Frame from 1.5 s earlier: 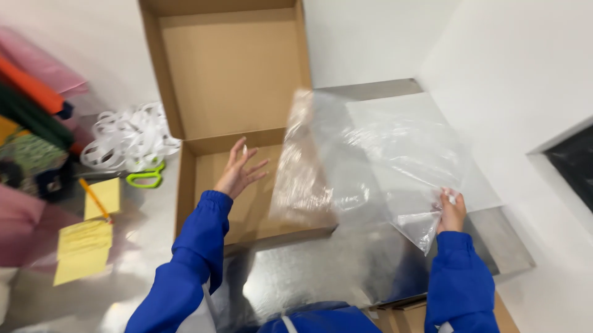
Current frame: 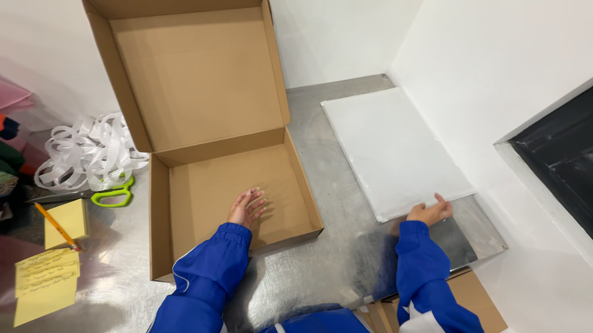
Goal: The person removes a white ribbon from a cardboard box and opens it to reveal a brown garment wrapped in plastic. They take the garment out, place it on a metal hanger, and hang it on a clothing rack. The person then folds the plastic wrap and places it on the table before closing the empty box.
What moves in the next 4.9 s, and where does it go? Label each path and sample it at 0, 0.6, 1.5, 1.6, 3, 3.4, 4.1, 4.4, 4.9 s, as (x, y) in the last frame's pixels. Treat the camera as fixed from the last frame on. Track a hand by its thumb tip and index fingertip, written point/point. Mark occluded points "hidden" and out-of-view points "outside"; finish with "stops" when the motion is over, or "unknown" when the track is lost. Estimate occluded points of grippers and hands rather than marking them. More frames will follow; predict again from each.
plain cardboard box: (222, 157) (222, 157) (242, 157) (237, 156) (248, 194) (242, 210) (247, 215) stops
left hand: (250, 191)/(255, 189) (179, 171)/(186, 168) (171, 150)/(163, 154) (168, 150)/(159, 154) (153, 186)/(155, 183) (147, 247)/(151, 239) (178, 256)/(171, 258) (177, 260)/(170, 278) (176, 260)/(166, 277)
right hand: (423, 203)/(435, 196) (327, 130)/(329, 123) (280, 121)/(289, 112) (281, 119)/(289, 111) (306, 161)/(310, 160) (329, 195)/(321, 186) (309, 215)/(320, 205) (317, 215)/(330, 212) (310, 225)/(323, 216)

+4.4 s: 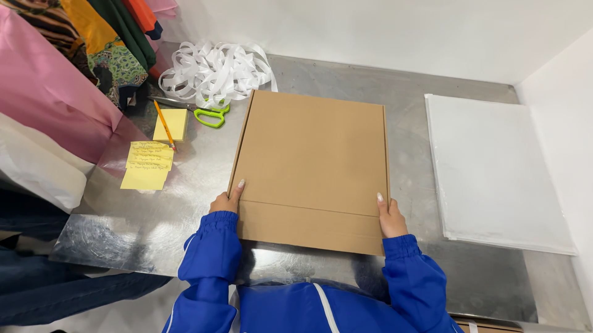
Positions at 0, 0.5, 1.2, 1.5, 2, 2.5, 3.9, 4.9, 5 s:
plain cardboard box: (312, 168) (314, 169) (314, 158) (315, 156) (313, 155) (317, 179) outside outside outside
left hand: (244, 182)/(230, 195) (242, 181)/(227, 194) (292, 207)/(279, 185) (282, 215)/(276, 193) (229, 178)/(225, 183) (237, 202)/(241, 204) outside outside outside
right hand: (379, 194)/(390, 198) (369, 201)/(382, 199) (312, 220)/(322, 198) (324, 219)/(330, 203) (407, 211)/(404, 204) (390, 230)/(382, 229) outside outside outside

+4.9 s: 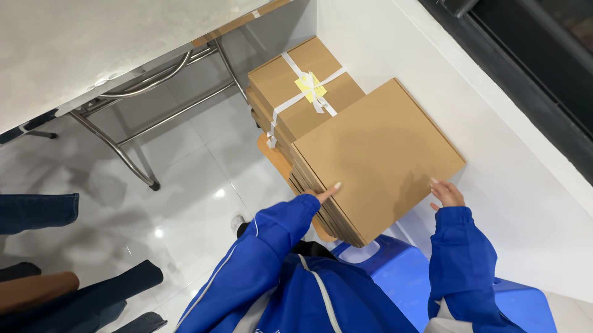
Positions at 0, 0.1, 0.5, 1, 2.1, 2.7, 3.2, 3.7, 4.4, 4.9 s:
plain cardboard box: (378, 159) (376, 158) (378, 158) (382, 165) (292, 92) (292, 92) (292, 92) (292, 92) (292, 92) hidden
cardboard box with ribbon and yellow note: (304, 93) (304, 93) (304, 93) (304, 93) (304, 93) (309, 95) (310, 90) (287, 68) outside (45, 6)
white ribbon tied in a bow: (311, 89) (311, 89) (311, 89) (311, 89) (311, 89) (307, 86) (310, 78) (297, 47) outside outside
left hand: (338, 184)/(311, 191) (328, 169)/(299, 173) (307, 146)/(293, 141) (301, 150)/(287, 143) (162, 89)/(163, 95) (139, 73)/(146, 83) (142, 72)/(147, 81) (150, 58)/(157, 65) (12, 42)/(42, 64) outside/(22, 115)
right hand: (431, 180)/(437, 181) (427, 182)/(437, 182) (414, 188)/(422, 196) (417, 183)/(442, 181) (298, 108)/(288, 119) (295, 121)/(289, 140) (302, 112)/(293, 128) (288, 95)/(280, 107) (179, 37)/(189, 42) outside/(158, 13)

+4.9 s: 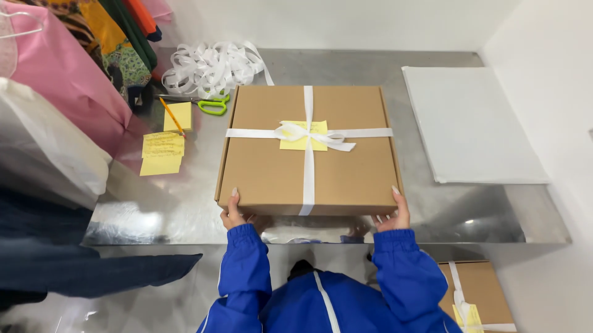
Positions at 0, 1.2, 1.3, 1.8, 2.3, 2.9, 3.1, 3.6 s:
cardboard box with ribbon and yellow note: (309, 146) (312, 121) stops
white ribbon tied in a bow: (309, 135) (311, 113) (311, 113) (311, 113) (314, 116) (318, 110) stops
left hand: (235, 192)/(227, 205) (269, 135)/(253, 128) (274, 127)/(259, 118) (263, 127)/(251, 123) (291, 122)/(279, 112) (314, 122)/(308, 110) (315, 127)/(303, 112) (301, 114)/(302, 116)
right hand: (395, 188)/(394, 195) (357, 138)/(368, 129) (342, 134)/(352, 121) (338, 126)/(342, 125) (336, 128)/(342, 127) (343, 120)/(346, 122) stops

